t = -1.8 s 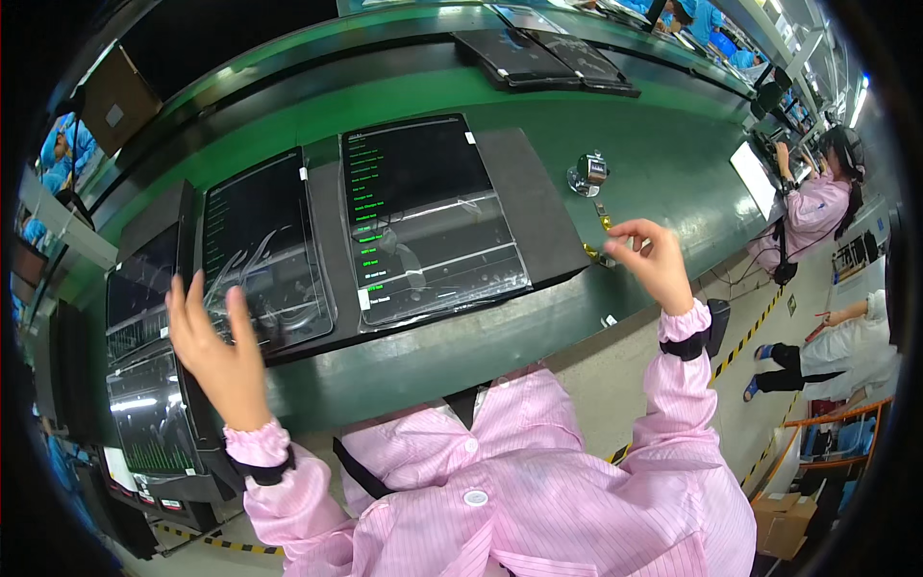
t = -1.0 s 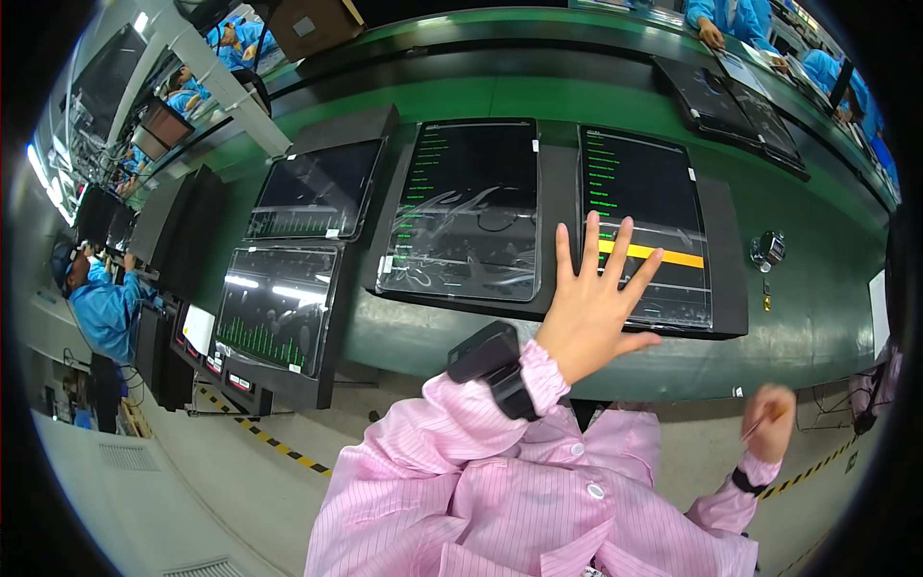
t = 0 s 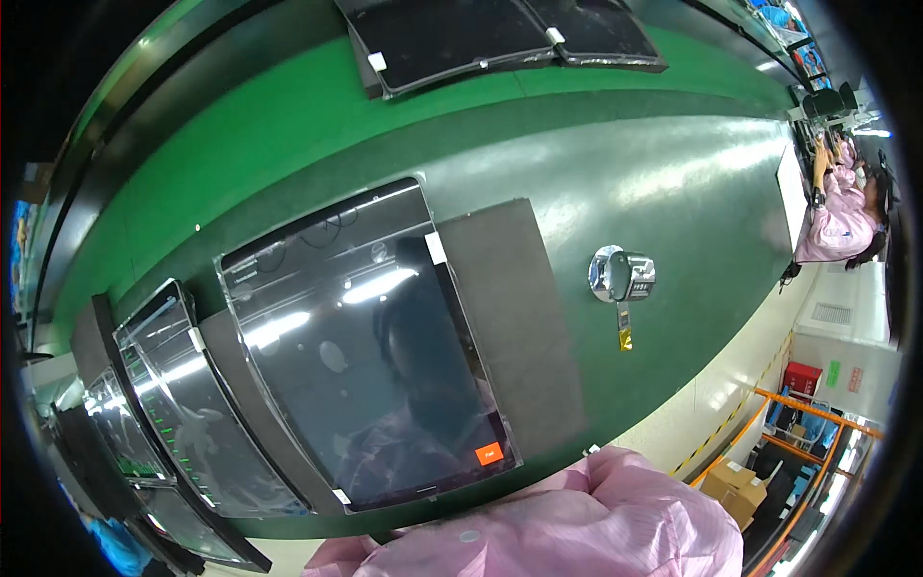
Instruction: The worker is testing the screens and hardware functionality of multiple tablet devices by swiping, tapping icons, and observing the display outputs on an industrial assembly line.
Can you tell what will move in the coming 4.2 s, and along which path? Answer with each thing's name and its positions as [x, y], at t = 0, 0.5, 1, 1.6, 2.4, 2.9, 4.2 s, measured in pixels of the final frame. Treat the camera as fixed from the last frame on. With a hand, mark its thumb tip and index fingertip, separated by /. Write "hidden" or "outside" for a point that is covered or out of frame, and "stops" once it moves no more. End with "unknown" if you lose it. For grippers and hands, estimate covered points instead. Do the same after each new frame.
black tablet in protective film: [368, 346] [368, 346] [368, 346] [368, 346] [368, 346] [462, 316] [485, 350]
test card with yellow tape tab: hidden hidden hidden [660, 331] [675, 392] [596, 463] [601, 457]
left hand: [354, 458]/[350, 458] [354, 447]/[345, 443] [345, 532]/[334, 520] [283, 466]/[210, 412] [407, 460]/[331, 429] [501, 428]/[539, 388] [549, 431]/[569, 397]
right hand: [570, 401]/[563, 404] [742, 340]/[743, 328] [621, 207]/[615, 189] [656, 306]/[660, 298] [670, 364]/[676, 361] [581, 447]/[588, 444] [584, 415]/[597, 395]

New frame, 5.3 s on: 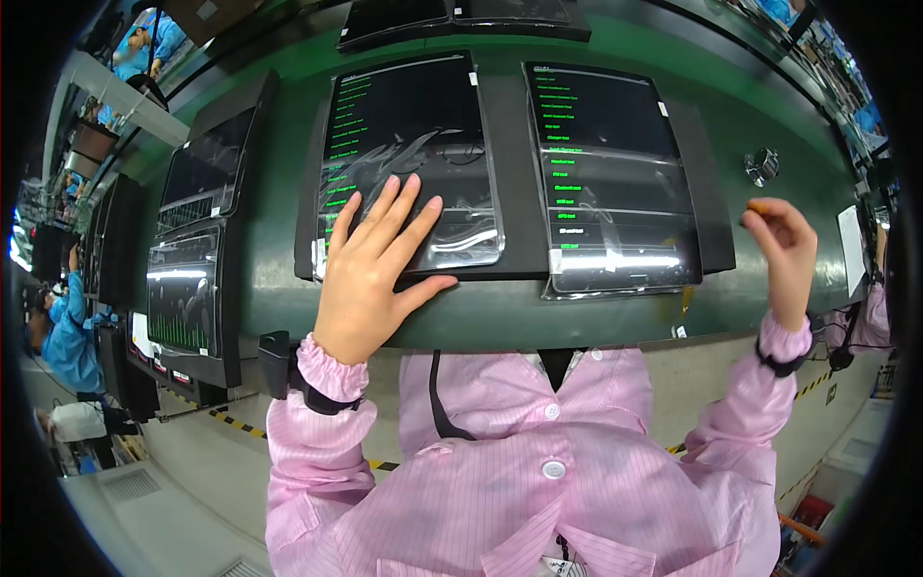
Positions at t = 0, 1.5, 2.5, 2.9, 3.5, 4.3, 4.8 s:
black tablet in protective film: [411, 162] [418, 191] stops
test card with yellow tape tab: [756, 208] [494, 337] [491, 329] stops
left hand: [440, 282]/[437, 202] [445, 303]/[449, 236] [460, 317]/[451, 235] [454, 307]/[451, 237] [448, 317]/[450, 240] [455, 307]/[452, 236] [452, 309]/[449, 238]
right hand: [747, 218]/[750, 200] [504, 366]/[494, 333] [513, 333]/[518, 274] [517, 319]/[523, 277] [523, 318]/[525, 285] [530, 316]/[531, 282] [527, 312]/[526, 276]

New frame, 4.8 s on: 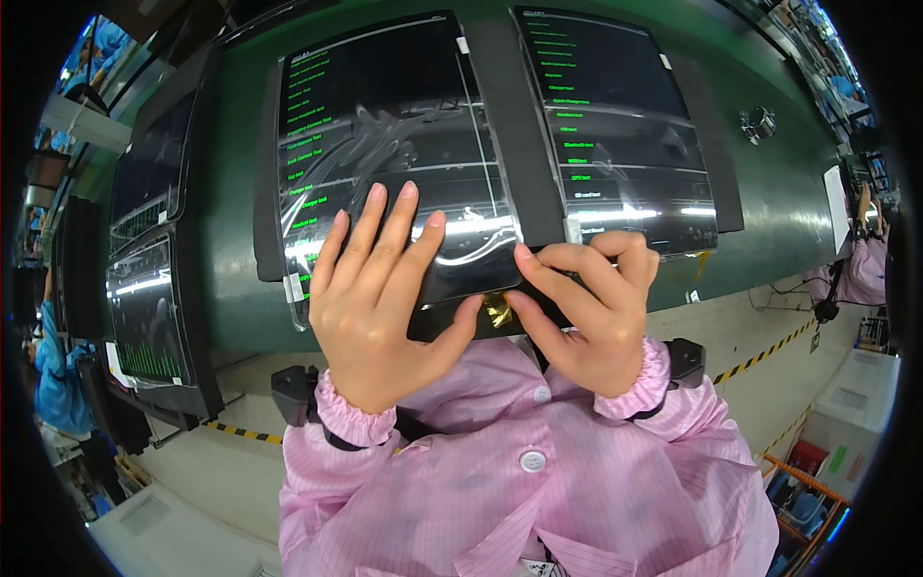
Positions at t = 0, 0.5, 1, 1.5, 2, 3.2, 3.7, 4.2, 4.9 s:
black tablet in protective film: [397, 162] [363, 147] [363, 147] [363, 147] [363, 147] [396, 121] [406, 122] stops
test card with yellow tape tab: [702, 261] [702, 261] [702, 261] [702, 261] [702, 261] [702, 261] [705, 249] [754, 206] hidden
test card with yellow tape tab: [498, 309] [496, 306] [496, 306] [496, 306] [496, 306] [489, 275] [683, 228] [755, 210] hidden
left hand: [448, 296]/[440, 215] [286, 294]/[261, 217] [316, 325]/[280, 251] [374, 291]/[262, 175] [375, 273]/[282, 169] [495, 270]/[452, 167] [660, 284]/[676, 203] [465, 79]/[478, 29] [364, 41]/[387, 6]
right hand: [535, 290]/[534, 252] [671, 242]/[674, 220] [715, 245]/[721, 230] [741, 213]/[739, 185] [736, 220]/[739, 190] [511, 286]/[498, 310] [697, 267]/[684, 269] [750, 220]/[753, 230] [664, 44]/[654, 22]

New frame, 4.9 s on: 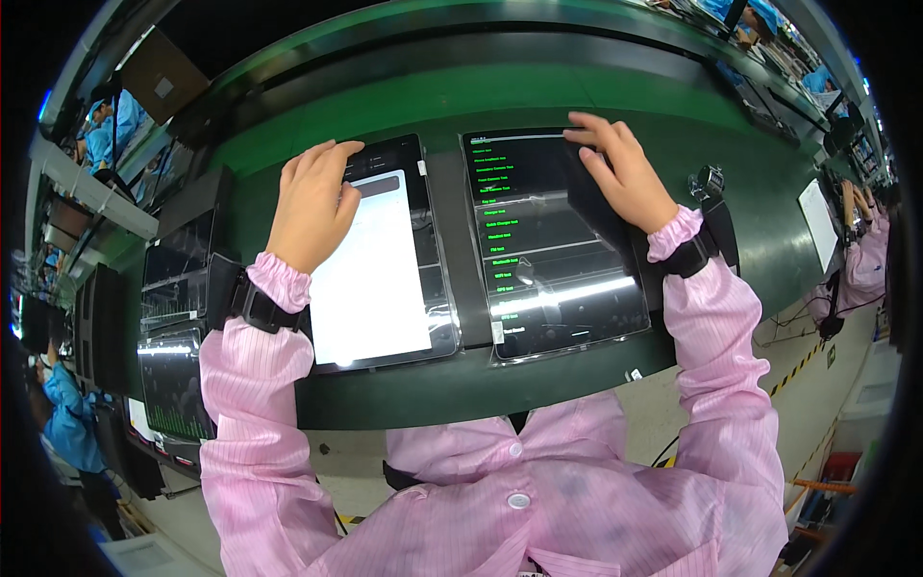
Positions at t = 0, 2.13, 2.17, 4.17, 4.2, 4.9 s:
black tablet in protective film: [555, 238] [555, 238] [555, 238] [555, 238] [555, 238] [518, 119]
black tablet in protective film: [382, 252] [382, 252] [382, 252] [382, 252] [382, 252] [357, 138]
dark foam tray: [461, 248] [461, 248] [461, 248] [461, 248] [461, 248] [436, 117]
left hand: [339, 184]/[354, 150] [311, 305]/[325, 259] [313, 302]/[328, 254] [414, 385]/[370, 295] [426, 387]/[400, 301] [454, 185]/[488, 120]
right hand: [588, 140]/[577, 121] [587, 238]/[566, 210] [597, 234]/[578, 206] [628, 317]/[650, 215] [616, 336]/[634, 231] [621, 274]/[648, 201]

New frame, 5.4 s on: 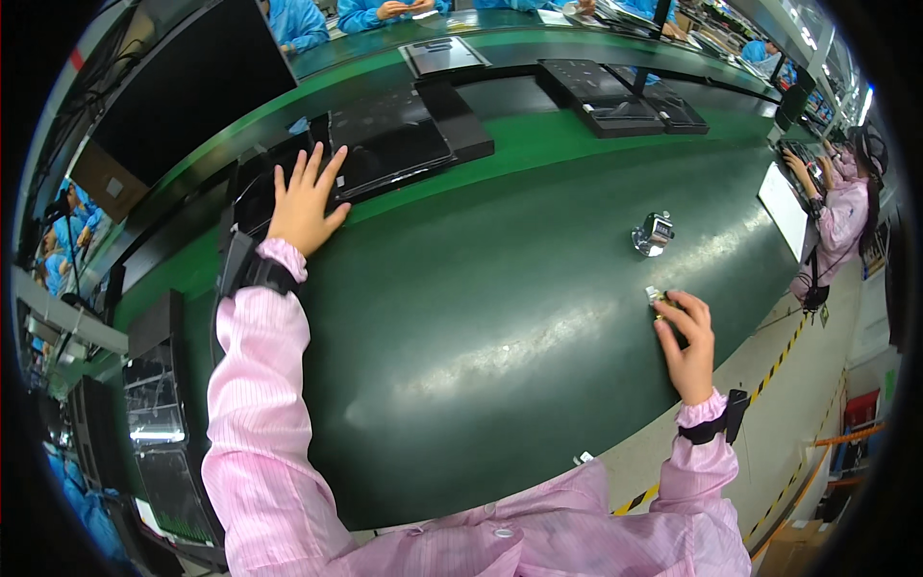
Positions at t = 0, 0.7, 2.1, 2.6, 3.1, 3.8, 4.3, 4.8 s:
black tablet in protective film: [387, 141] [319, 160] [319, 160] [319, 160] [319, 160] [319, 160] [319, 160] hidden
black tablet in protective film: [274, 180] [229, 206] [229, 206] [229, 206] hidden hidden hidden hidden
dark foam tray: [326, 156] [267, 183] [267, 183] [267, 183] hidden hidden hidden hidden
test card with yellow tape tab: [658, 300] [677, 284] [677, 284] [674, 269] [602, 445] stops
test card with yellow tape tab: [658, 310] [669, 286] stops
black tablet in protective film: [660, 101] [660, 101] [525, 357] [512, 367] [504, 348] [510, 351] [513, 353] [516, 357]
black tablet in protective film: [598, 94] [598, 94] [332, 377] stops
dark foam tray: [633, 100] [633, 100] [419, 373] [421, 387] stops
left hand: [338, 206]/[342, 148] [518, 172]/[496, 159] [279, 441]/[263, 406] [473, 475]/[466, 425] [548, 443]/[544, 387] [543, 442]/[576, 396] [573, 442]/[572, 394] [567, 434]/[572, 394]
right hand: [660, 327]/[660, 306] [721, 176]/[714, 175] [595, 380]/[624, 324] [675, 268]/[682, 266] [610, 444]/[614, 436] [602, 443]/[609, 438] [620, 421]/[628, 400] [598, 432]/[605, 404]

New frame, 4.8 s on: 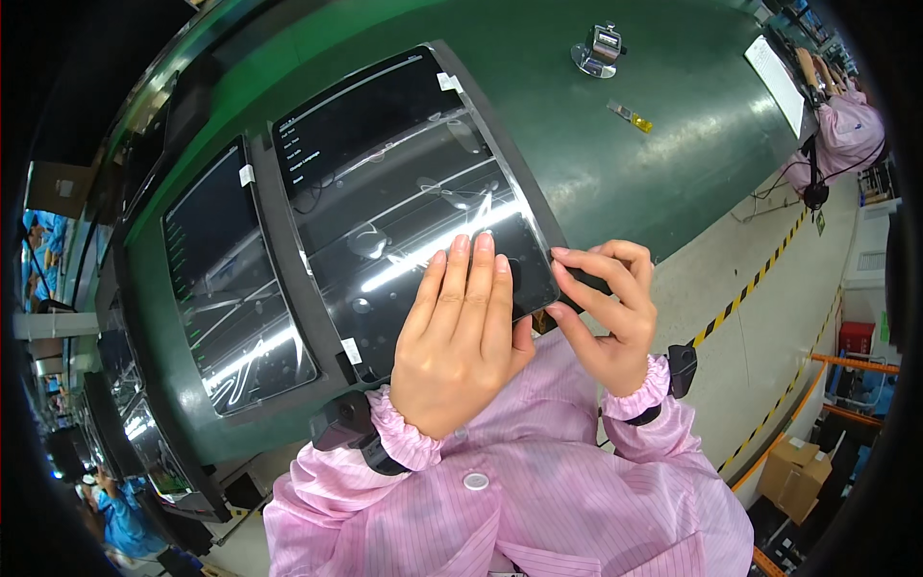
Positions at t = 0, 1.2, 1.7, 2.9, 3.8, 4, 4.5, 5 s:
test card with yellow tape tab: [544, 320] hidden [517, 339] stops
test card with yellow tape tab: [632, 117] [613, 286] [377, 427] [401, 411] [371, 428] [375, 424] [372, 416] [367, 420]
black tablet in protective film: [411, 209] [395, 214] [373, 237] stops
black tablet in protective film: [231, 277] [231, 277] [264, 302] [265, 310] [267, 306] [264, 310] stops
left hand: [506, 313]/[498, 255] [522, 331]/[515, 264] [316, 393]/[292, 347] [344, 403]/[314, 360] [335, 396]/[314, 356] [341, 404]/[311, 359] [344, 405]/[314, 361] [345, 407]/[320, 360]
right hand: [551, 309]/[552, 269] [593, 298]/[614, 283] [407, 438]/[373, 421] [412, 413]/[400, 397] [393, 426]/[370, 424] [402, 412]/[368, 409] [396, 398]/[365, 352] [388, 402]/[360, 359]

